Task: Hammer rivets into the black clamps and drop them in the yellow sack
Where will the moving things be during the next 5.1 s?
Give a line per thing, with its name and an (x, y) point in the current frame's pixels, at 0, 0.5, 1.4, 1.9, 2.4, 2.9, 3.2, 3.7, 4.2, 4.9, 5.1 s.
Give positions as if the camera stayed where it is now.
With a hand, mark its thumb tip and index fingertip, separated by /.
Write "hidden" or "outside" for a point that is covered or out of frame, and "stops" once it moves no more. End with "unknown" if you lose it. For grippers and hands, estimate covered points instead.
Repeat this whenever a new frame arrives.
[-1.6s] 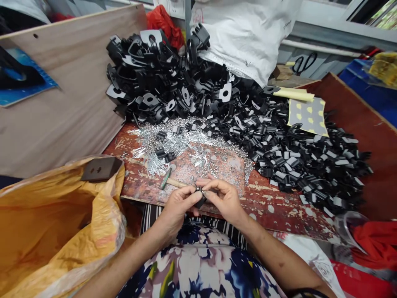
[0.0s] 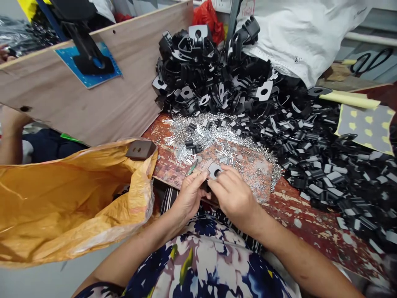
small hammer with green head and wooden handle: (197, 169) (197, 169) (214, 183) (215, 182) (228, 187) stops
black plastic clamp with round hole: (211, 176) (195, 186) (180, 186) (166, 195) hidden hidden hidden hidden hidden hidden hidden
black plastic clamp with round hole: hidden hidden hidden hidden (274, 122) (214, 187) (214, 185) (213, 187) (215, 192) (238, 187) (237, 188)
small black clamp lever: hidden hidden hidden hidden hidden hidden (274, 144) (270, 172) (269, 183) (242, 185) (238, 188)
left hand: (210, 173)/(209, 179) (198, 193)/(191, 181) (177, 180)/(178, 192) (156, 182)/(160, 179) (164, 189)/(166, 189) (209, 172)/(215, 174) (206, 179)/(206, 180) (207, 185)/(209, 182) (209, 189)/(210, 188) (242, 195)/(238, 195) (242, 193)/(239, 194)
right hand: (213, 186)/(204, 190) (207, 190)/(198, 188) (227, 199)/(218, 180) (222, 191)/(217, 181) (274, 122)/(274, 117) (227, 188)/(218, 189) (274, 143)/(270, 139) (275, 170)/(266, 164) (267, 182)/(263, 181) (245, 182)/(237, 179) (241, 183)/(232, 180)

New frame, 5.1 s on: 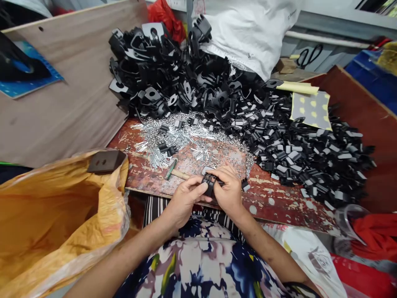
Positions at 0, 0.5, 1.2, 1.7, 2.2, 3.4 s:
small hammer with green head and wooden handle: (184, 176) (184, 176) (184, 176) (184, 176) (184, 176) (191, 181)
black plastic clamp with round hole: (209, 182) (202, 180) (205, 183) (198, 186) (180, 179) (151, 202)
small black clamp lever: (210, 182) (202, 186) (205, 189) (193, 191) (175, 187) hidden
left hand: (212, 185)/(211, 187) (203, 188)/(204, 192) (207, 184)/(199, 195) (197, 189)/(186, 198) (173, 173)/(179, 180) (145, 191)/(153, 193)
right hand: (214, 177)/(204, 175) (210, 189)/(198, 180) (210, 188)/(207, 186) (212, 148)/(205, 150) (192, 181)/(191, 185) (202, 186)/(205, 186)

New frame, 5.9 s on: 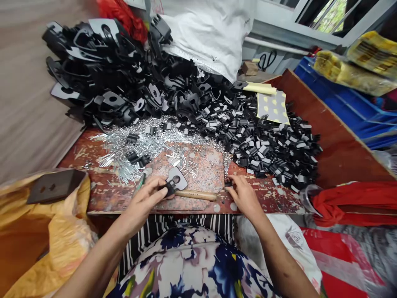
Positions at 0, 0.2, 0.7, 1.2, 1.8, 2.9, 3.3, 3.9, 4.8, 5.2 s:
black plastic clamp with round hole: (174, 182) (178, 190) (190, 189) (184, 192) (184, 191) (179, 188) (180, 194) (176, 189) (174, 188) (165, 187)
small black clamp lever: (229, 182) (229, 181) (206, 181) (186, 194) (186, 193) (183, 191) (182, 197) (174, 195) (168, 195) (160, 197)
left hand: (168, 188)/(168, 198) (171, 194)/(169, 203) (187, 197)/(185, 202) (184, 197)/(183, 202) (183, 193)/(184, 197) (180, 197)/(183, 202) (180, 197)/(185, 201) (175, 198)/(175, 199) (173, 195)/(165, 207) (159, 192)/(157, 202)
right hand: (230, 186)/(230, 177) (229, 188)/(227, 176) (212, 182)/(204, 179) (191, 196)/(179, 191) (193, 196)/(182, 184) (195, 180)/(186, 179) (189, 189)/(178, 189) (214, 165)/(208, 167) (201, 161)/(196, 165) (203, 159)/(195, 157)

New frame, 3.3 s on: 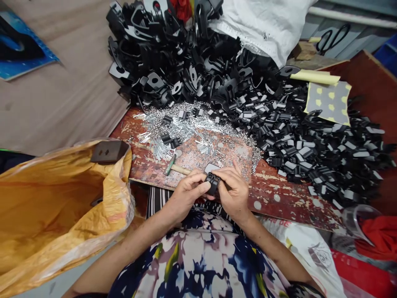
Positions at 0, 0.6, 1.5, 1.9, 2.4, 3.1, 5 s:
black plastic clamp with round hole: (212, 180) (207, 174) (205, 173) (198, 170) (193, 172) (184, 180) hidden
small black clamp lever: (212, 184) (204, 180) (199, 178) (192, 178) hidden hidden hidden
left hand: (213, 183)/(215, 188) (205, 183)/(204, 184) (204, 180)/(195, 189) (193, 174)/(189, 182) (192, 165)/(192, 173) (183, 186)/(181, 179) unknown
right hand: (220, 178)/(210, 175) (244, 159)/(238, 160) (230, 153)/(225, 155) (233, 151)/(225, 147) (198, 173)/(197, 176) (191, 180)/(190, 185) (219, 121)/(216, 120)

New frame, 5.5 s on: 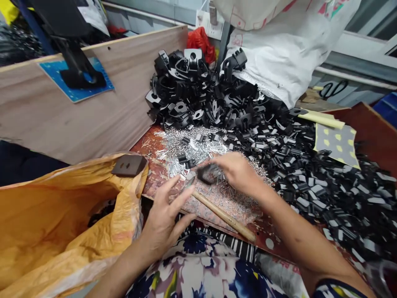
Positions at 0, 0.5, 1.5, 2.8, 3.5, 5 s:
black plastic clamp with round hole: (210, 173) (188, 199) (201, 199) (212, 207) (204, 206) (209, 211)
small black clamp lever: (185, 142) (181, 156) (205, 204) (218, 213) (205, 215) (212, 220)
left hand: (188, 209)/(192, 189) (185, 208)/(184, 217) (203, 206)/(203, 212) (214, 212)/(212, 217) (205, 216)/(202, 221) (209, 218)/(206, 221)
right hand: (223, 161)/(209, 165) (181, 161)/(179, 157) (213, 196)/(203, 197) (216, 215)/(207, 211) (235, 166)/(233, 168) (257, 182)/(255, 184)

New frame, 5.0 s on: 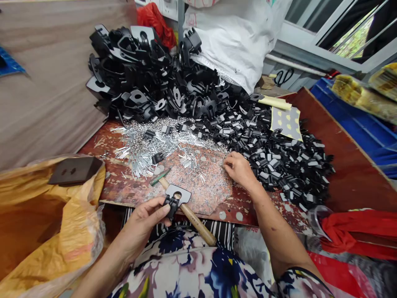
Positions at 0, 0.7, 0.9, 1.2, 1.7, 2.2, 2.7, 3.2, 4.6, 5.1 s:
small hammer with green head and wooden handle: (187, 211) (187, 211) (187, 211) (187, 211) (187, 211) (187, 211) (187, 211) (187, 211) (177, 195) (177, 190)
black plastic clamp with round hole: (176, 199) (183, 196) (196, 192) (190, 192) (188, 193) (176, 193) (173, 198) (169, 202) (137, 206) hidden
small black clamp lever: (172, 206) (181, 202) (194, 198) (189, 199) (181, 201) hidden hidden hidden hidden hidden
thin silver rivet: hidden hidden hidden hidden hidden (177, 199) (172, 203) (166, 211) hidden hidden
left hand: (174, 206)/(174, 210) (185, 205)/(184, 207) (196, 193)/(190, 203) (190, 196)/(181, 207) (183, 196)/(179, 204) (174, 188)/(176, 198) (168, 194)/(172, 199) (161, 207)/(164, 211) (131, 199)/(137, 210) unknown
right hand: (225, 165)/(224, 167) (212, 170)/(211, 173) (206, 184)/(204, 185) (205, 188)/(200, 188) (216, 163)/(213, 165) (182, 196)/(182, 201) (180, 200)/(180, 207) (174, 212)/(168, 222) (191, 205)/(177, 191) (186, 197)/(176, 188)

